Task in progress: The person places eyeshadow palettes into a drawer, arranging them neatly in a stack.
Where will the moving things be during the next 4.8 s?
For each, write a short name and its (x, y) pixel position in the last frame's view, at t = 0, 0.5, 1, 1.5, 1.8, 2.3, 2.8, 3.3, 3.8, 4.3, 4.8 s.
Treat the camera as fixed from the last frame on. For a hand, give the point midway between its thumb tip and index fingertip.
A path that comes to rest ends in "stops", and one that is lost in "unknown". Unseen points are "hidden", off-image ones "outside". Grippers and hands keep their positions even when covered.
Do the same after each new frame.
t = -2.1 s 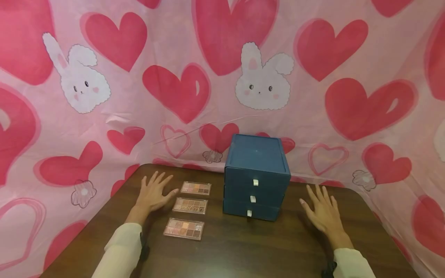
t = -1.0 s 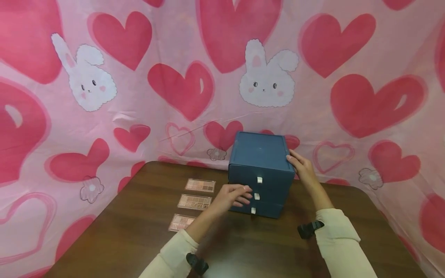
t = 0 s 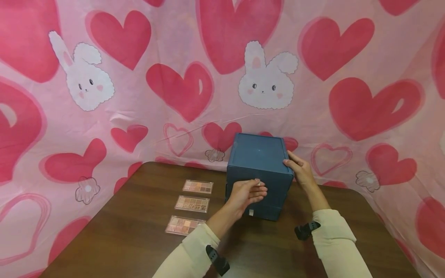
blue plastic drawer with white pull tab: (260, 178) (260, 181) (260, 186) (261, 191) (262, 194) (262, 198) (262, 201) stops
left hand: (264, 184) (264, 189) (264, 196) (267, 208) (268, 214) (268, 225) (268, 229) (267, 233) (250, 230) (211, 184) (190, 168)

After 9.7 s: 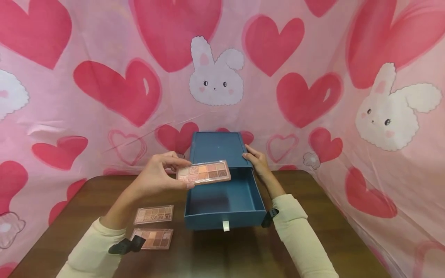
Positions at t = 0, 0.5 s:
peach and brown eyeshadow palette: (203, 173) (222, 178)
left hand: (192, 176) (212, 180)

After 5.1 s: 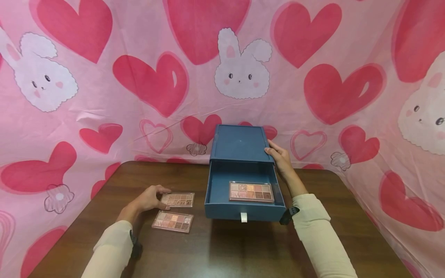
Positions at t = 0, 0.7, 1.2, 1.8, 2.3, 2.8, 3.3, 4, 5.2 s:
beige eyeshadow palette with lettering: (177, 200) (177, 200) (176, 197) (178, 188) (178, 173) (190, 168) (214, 170) (240, 175) (252, 188)
left hand: (169, 203) (168, 204) (167, 201) (167, 191) (166, 175) (177, 171) (201, 172) (229, 177) (245, 188)

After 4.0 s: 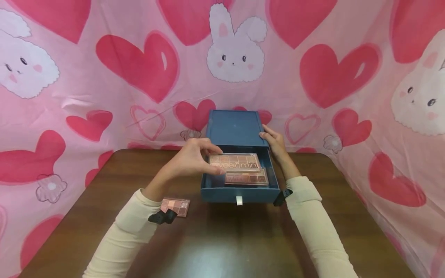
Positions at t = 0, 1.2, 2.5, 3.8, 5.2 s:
beige eyeshadow palette with lettering: (235, 162) (247, 175) stops
pink eyeshadow palette: (175, 207) (175, 207) (175, 207) (169, 211) (170, 193)
left hand: (224, 164) (240, 174) (180, 179) (162, 212) (160, 196)

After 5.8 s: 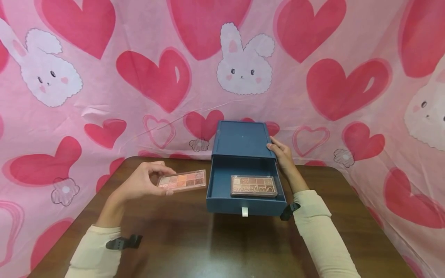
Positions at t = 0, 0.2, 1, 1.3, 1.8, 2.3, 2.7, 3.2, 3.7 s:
pink eyeshadow palette: (183, 181) (191, 178) (234, 174) (246, 175) (254, 182) stops
left hand: (172, 185) (181, 180) (226, 177) (239, 177) (248, 183) (248, 183) (241, 176) (257, 239) (260, 214)

